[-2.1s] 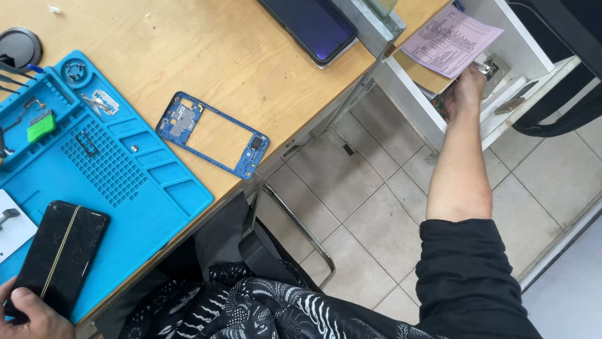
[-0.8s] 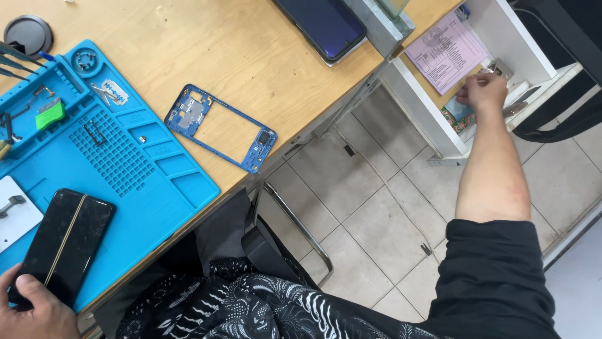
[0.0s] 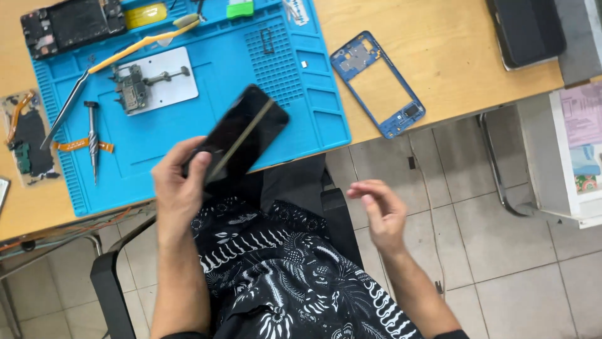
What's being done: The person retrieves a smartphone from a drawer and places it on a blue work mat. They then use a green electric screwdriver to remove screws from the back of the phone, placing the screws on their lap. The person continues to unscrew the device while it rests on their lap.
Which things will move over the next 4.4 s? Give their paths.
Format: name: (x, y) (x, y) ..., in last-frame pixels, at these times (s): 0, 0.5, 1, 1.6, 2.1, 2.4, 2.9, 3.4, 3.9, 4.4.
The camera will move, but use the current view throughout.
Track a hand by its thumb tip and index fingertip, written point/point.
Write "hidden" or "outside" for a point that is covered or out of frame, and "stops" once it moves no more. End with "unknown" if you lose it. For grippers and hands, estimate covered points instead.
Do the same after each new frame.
black smartphone with rubber band: (240, 137) (321, 173) (254, 166) (221, 166) (248, 176) (349, 188) outside (584, 95) hidden hidden
white drawer of papers: (572, 155) (572, 155) (572, 155) (572, 155) (572, 155) (572, 155) (572, 155) (572, 155) (590, 148) outside
left hand: (203, 153)/(208, 139) (300, 237)/(307, 221) (211, 204)/(214, 175) (191, 195)/(195, 173) (223, 200)/(232, 177) (307, 209)/(316, 177) (199, 141)/(189, 123) (192, 134)/(183, 124) (204, 138)/(204, 128) (205, 135)/(206, 127)
right hand: (364, 195)/(357, 187) (338, 177)/(325, 129) (279, 167)/(263, 134) (229, 145)/(232, 119) (241, 155)/(254, 128) (344, 193)/(330, 171) outside outside (585, 183)/outside outside

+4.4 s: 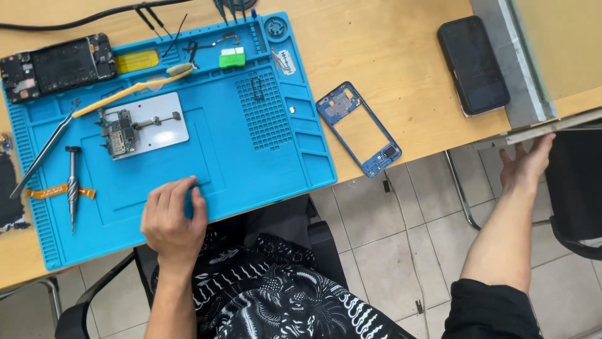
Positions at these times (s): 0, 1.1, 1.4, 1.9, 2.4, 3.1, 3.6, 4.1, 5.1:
dark smartphone in black case: (473, 65) (480, 58) (500, 45) hidden hidden hidden hidden hidden hidden
metal circuit board holder: (145, 126) (145, 126) (145, 126) (145, 126) (145, 126) (145, 133) (166, 170) (171, 168) (205, 160)
small phone circuit board: (120, 133) (120, 133) (120, 133) (120, 133) (120, 133) (120, 133) (150, 177) (153, 174) (183, 164)
black phone chassis: (58, 68) (58, 68) (58, 68) (58, 68) (58, 68) (58, 68) (70, 67) (62, 71) (47, 78)
left hand: (193, 188)/(194, 179) (201, 184)/(201, 179) (200, 186)/(199, 180) (201, 193)/(197, 185) outside outside (66, 105)/(26, 47) unknown
right hand: (556, 136)/(546, 129) (478, 97)/(498, 83) (519, 80)/(523, 79) unknown

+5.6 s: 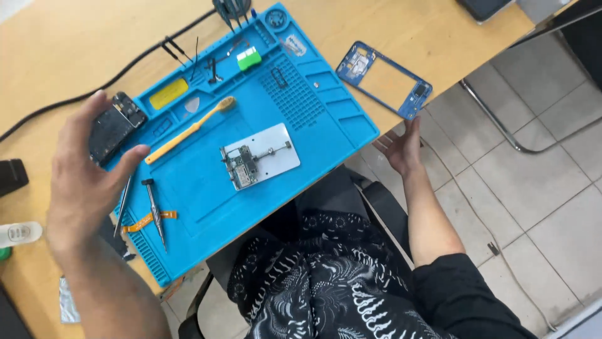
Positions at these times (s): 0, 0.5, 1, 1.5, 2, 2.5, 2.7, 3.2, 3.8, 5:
small phone circuit board: (242, 166) (242, 166) (242, 166) hidden hidden hidden hidden hidden (243, 166) (187, 198)
crumpled white cloth: hidden (416, 121) (416, 121) (287, 159) (294, 154) (298, 150) (299, 147) (289, 121) (173, 158) (179, 167)
left hand: (148, 150)/(111, 101) (390, 185)/(397, 164) (419, 174)/(424, 166) (258, 153)/(263, 157) (265, 146)/(265, 158) (268, 146)/(269, 154) (267, 146)/(269, 157) (267, 129)/(263, 147) (256, 188)/(227, 146) (179, 172)/(176, 169)
right hand: (418, 118)/(403, 116) (463, 158)/(442, 155) (488, 159)/(487, 150) (471, 152)/(481, 142) (460, 156)/(461, 147) (464, 154)/(461, 146) (462, 153)/(461, 146) (455, 154)/(466, 143) (269, 165)/(262, 145) (264, 175)/(252, 137)

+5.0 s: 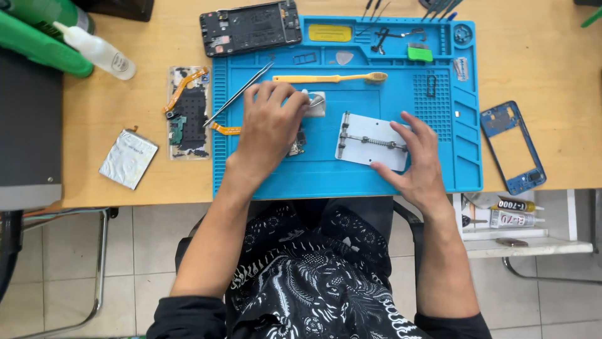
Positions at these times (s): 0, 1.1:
metal circuit board holder: (373, 142) (183, 176)
crumpled white cloth: (313, 104) (254, 164)
left hand: (303, 106)/(304, 102) (187, 207)/(170, 190)
right hand: (374, 160)/(391, 121) (211, 203)/(195, 135)

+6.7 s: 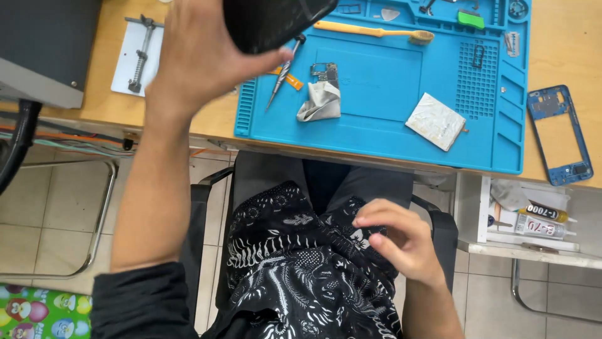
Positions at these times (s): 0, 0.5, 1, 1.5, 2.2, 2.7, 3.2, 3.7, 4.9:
black phone chassis: (273, 19) (276, 213) (235, 239) (207, 201) (221, 182) (203, 187) (185, 206) (183, 212) (189, 212)
green electric screwdriver: hidden outside outside outside outside (376, 246) (328, 259) (320, 258) (321, 255)
left hand: (291, 54)/outside (283, 244)/(261, 185) (260, 250)/(237, 190) (215, 206)/(224, 173) (224, 192)/(238, 163) (177, 196)/(226, 132) (146, 240)/(222, 135) (141, 248)/(228, 141) (149, 250)/(234, 144)
right hand: (371, 235)/(358, 226) (303, 214)/(297, 199) (271, 238)/(268, 223) (124, 102)/(105, 50) outside (361, 258)/(375, 209) (302, 278)/(307, 232) (293, 275)/(301, 236) (293, 272)/(305, 234)

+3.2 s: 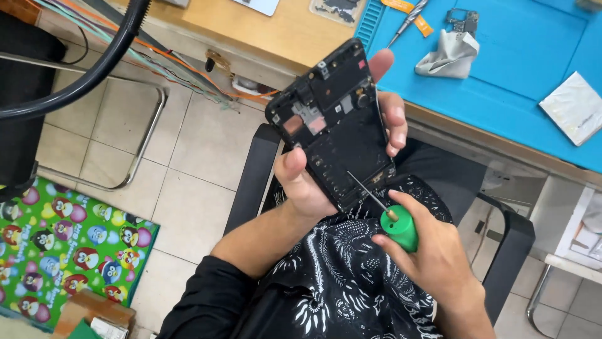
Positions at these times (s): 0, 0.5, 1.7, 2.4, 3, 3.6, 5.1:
black phone chassis: (334, 127) (329, 133) (333, 134) (334, 137) (339, 137) (307, 114) (477, 62)
green electric screwdriver: (400, 229) (391, 226) (393, 223) (388, 230) (393, 228) (436, 222) (571, 211)
left hand: (301, 150)/(384, 57) (295, 158)/(390, 66) (303, 162)/(392, 71) (305, 169)/(393, 74) (311, 172)/(399, 76) (288, 128)/(344, 58) (461, 74)/outside
right hand: (376, 240)/(393, 196) (367, 235)/(384, 199) (368, 233)/(389, 198) (363, 242)/(383, 205) (368, 238)/(389, 201) (436, 237)/(485, 175) (585, 213)/outside

